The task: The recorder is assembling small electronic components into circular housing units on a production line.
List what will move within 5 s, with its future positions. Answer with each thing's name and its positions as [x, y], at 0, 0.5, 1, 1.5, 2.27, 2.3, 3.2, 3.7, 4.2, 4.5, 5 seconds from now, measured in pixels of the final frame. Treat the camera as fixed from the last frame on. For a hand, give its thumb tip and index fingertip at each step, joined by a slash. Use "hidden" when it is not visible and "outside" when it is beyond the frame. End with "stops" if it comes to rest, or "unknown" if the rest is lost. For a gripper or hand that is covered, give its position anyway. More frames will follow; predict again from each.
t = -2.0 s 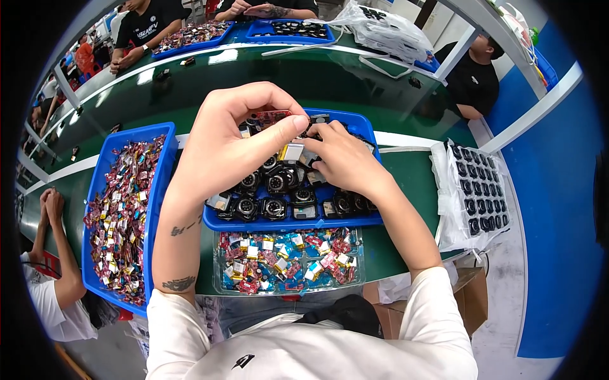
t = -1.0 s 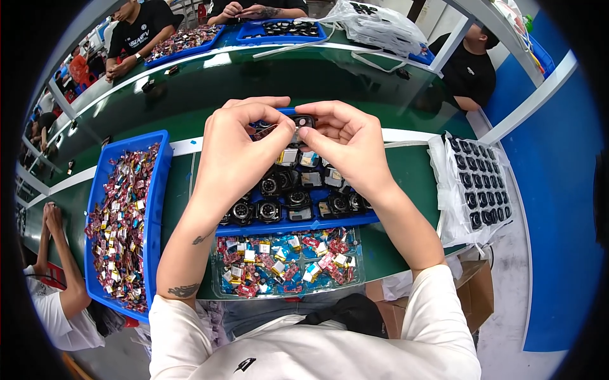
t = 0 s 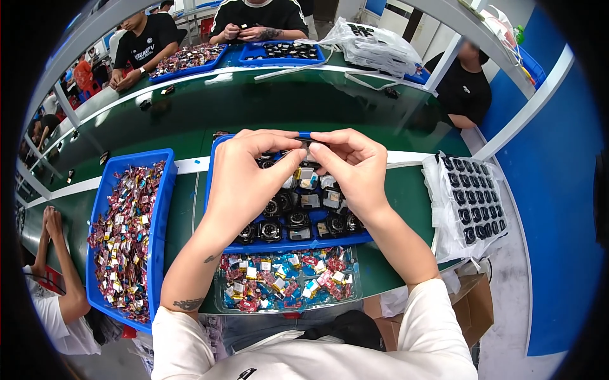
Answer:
red circuit board with battery: [290, 157] [302, 152] [310, 147] [321, 114] [294, 141] [292, 143] [292, 143] [292, 143] [292, 143] [292, 143] hidden
black watch housing: [306, 150] [316, 149] [313, 143] [326, 113] [294, 143] [292, 145] [292, 145] [292, 145] [292, 145] [292, 145] hidden
red circuit board with battery: hidden hidden hidden hidden hidden hidden [285, 276] [287, 290] [297, 289] [297, 291] [291, 291]
left hand: [297, 154]/[296, 144] [299, 164]/[295, 159] [303, 157]/[300, 156] [264, 114]/[259, 124] [260, 118]/[248, 139] [263, 121]/[253, 132] [264, 257]/[264, 251] [283, 287]/[285, 277] [286, 296]/[283, 293] [293, 294]/[288, 291] [298, 296]/[291, 286]
right hand: [314, 145]/[311, 134] [321, 144]/[320, 134] [315, 152]/[321, 141] [330, 108]/[332, 104] [302, 150]/[301, 143] [298, 171]/[298, 162] [284, 291]/[290, 286] [300, 294]/[296, 289] [307, 292]/[306, 289] [308, 298]/[310, 295] [308, 290]/[307, 278]

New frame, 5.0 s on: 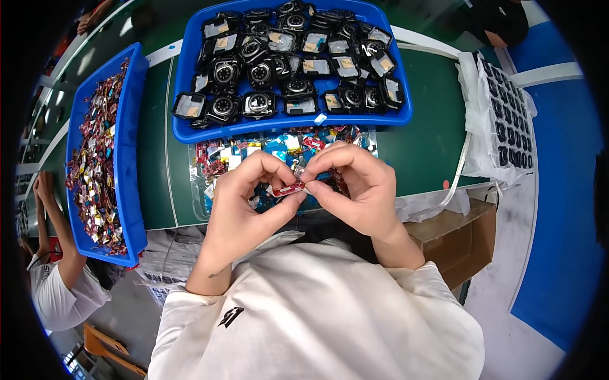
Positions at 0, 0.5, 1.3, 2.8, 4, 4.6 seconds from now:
red circuit board with battery: [288, 188] [285, 193] [296, 182] [224, 179] [257, 199] [269, 184]
black watch housing: [351, 97] [351, 97] [351, 97] [351, 97] [340, 100] [357, 112]
left hand: [298, 195]/[288, 180] [298, 195]/[292, 187] [298, 181]/[294, 174] [219, 177]/[217, 178] [278, 196]/[279, 193] [287, 182]/[284, 178]
right hand: [312, 187]/[311, 169] [309, 186]/[312, 168] [324, 166]/[329, 168] [345, 152]/[347, 146] [338, 135]/[342, 85] [347, 114]/[343, 94]

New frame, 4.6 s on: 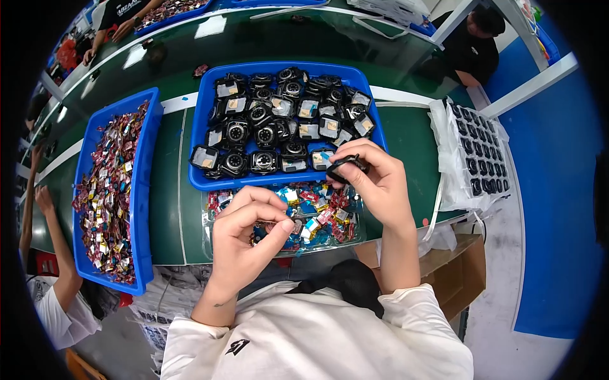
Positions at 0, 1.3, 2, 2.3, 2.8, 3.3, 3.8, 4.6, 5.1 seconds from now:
red circuit board with battery: [276, 226] [261, 222] [260, 221] [273, 213] [287, 216] [314, 191] [281, 57] [264, 60] [264, 60]
black watch housing: [344, 167] [290, 214] [290, 212] [295, 205] [300, 210] [321, 190] [281, 61] hidden hidden
left hand: [290, 225]/[288, 222] [279, 218]/[277, 213] [279, 212]/[276, 209] [279, 218]/[276, 207] [288, 224]/[285, 216] [305, 187]/[297, 179] [277, 55]/[260, 51] [277, 132]/[268, 128] [292, 199]/[286, 188]
right hand: [337, 169]/[333, 153] [289, 220]/[277, 200] [290, 214]/[277, 197] [298, 208]/[289, 193] [298, 214]/[299, 199] [315, 195]/[320, 176] [319, 182]/[323, 173] [302, 201]/[309, 195] [306, 197]/[308, 187]

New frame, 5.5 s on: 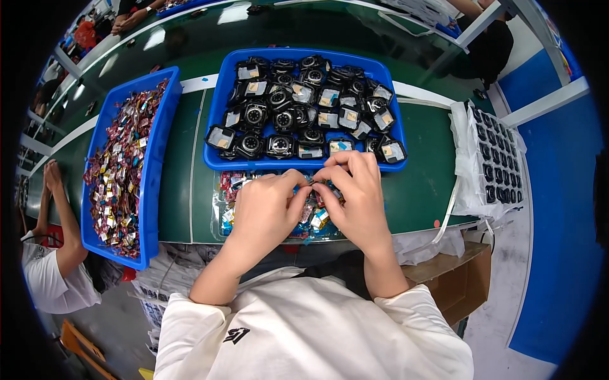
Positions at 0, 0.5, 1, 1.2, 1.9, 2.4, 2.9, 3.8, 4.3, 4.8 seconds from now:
red circuit board with battery: [310, 184] [299, 199] [293, 201] [283, 203] [275, 215] [277, 219] [281, 218] [281, 203] [281, 203] [295, 200]
black watch housing: [392, 151] [392, 151] [392, 151] [392, 151] [392, 151] [392, 151] [374, 176] [310, 192] stops
left hand: [304, 191]/[299, 186] [298, 212]/[288, 195] [292, 209]/[284, 198] [283, 211]/[277, 204] [294, 218]/[290, 214] [288, 222]/[285, 218] [303, 222]/[300, 218] [299, 198]/[298, 196] [300, 198]/[300, 194] [296, 204]/[295, 194]
right hand: [319, 187]/[322, 177] [311, 197]/[314, 179] [306, 205]/[307, 187] [309, 209]/[306, 190] [309, 214]/[306, 218] [365, 168]/[371, 143] [370, 178]/[375, 146] [313, 199]/[314, 178] [312, 201]/[313, 181] [320, 192]/[324, 179]

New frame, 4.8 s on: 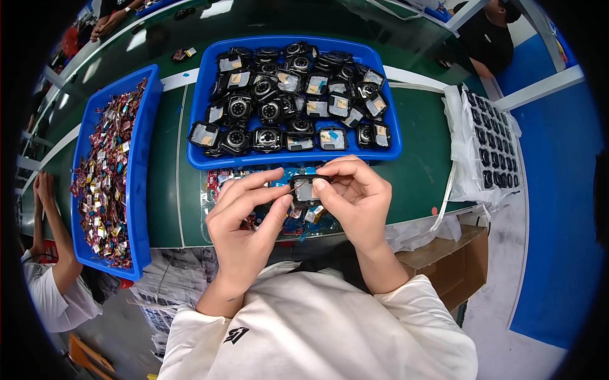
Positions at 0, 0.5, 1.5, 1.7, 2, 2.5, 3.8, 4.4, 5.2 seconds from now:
red circuit board with battery: [287, 197] [303, 204] [307, 38] [306, 15] [301, 33] [285, 27] stops
black watch housing: [306, 188] [318, 195] [311, 52] [309, 24] [304, 38] [288, 30] stops
left hand: [288, 200]/[287, 189] [298, 214]/[295, 199] [282, 51]/[271, 55] [291, 22]/[281, 25] [292, 32]/[279, 33] [303, 16]/[288, 15] [286, 201]/[286, 187] [287, 191]/[281, 187] [290, 198]/[289, 190]
right hand: [313, 186]/[317, 172] [311, 193]/[318, 183] [324, 182]/[314, 165] [324, 193]/[315, 180] [312, 204]/[305, 194] [308, 204]/[313, 191] [309, 211]/[315, 190] [306, 207]/[310, 194] [316, 193]/[316, 188]

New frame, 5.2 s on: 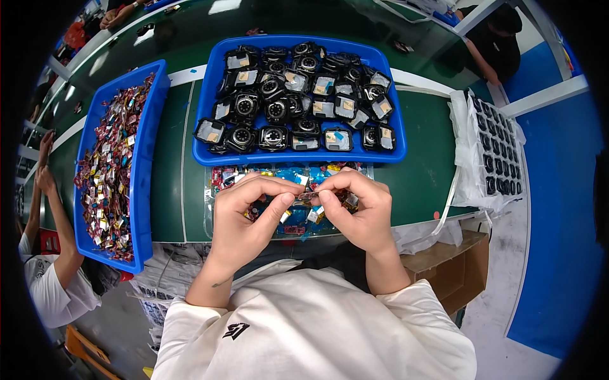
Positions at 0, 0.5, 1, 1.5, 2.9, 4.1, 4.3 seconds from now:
red circuit board with battery: [305, 198] [301, 195] [299, 205] [294, 214] [280, 194] [287, 180] [296, 179]
black watch housing: [337, 141] [337, 141] [337, 141] [337, 141] [344, 144] [307, 165] [311, 171]
left hand: [294, 197]/[294, 190] [297, 201]/[286, 198] [306, 211]/[304, 204] [307, 220]/[306, 216] [297, 194]/[295, 189] [302, 179]/[301, 171] [295, 185]/[291, 177]
right hand: [320, 194]/[321, 189] [326, 197]/[319, 182] [325, 206]/[323, 196] [340, 203]/[334, 205] [350, 136]/[358, 127] [315, 173]/[313, 157] [321, 171]/[322, 156]

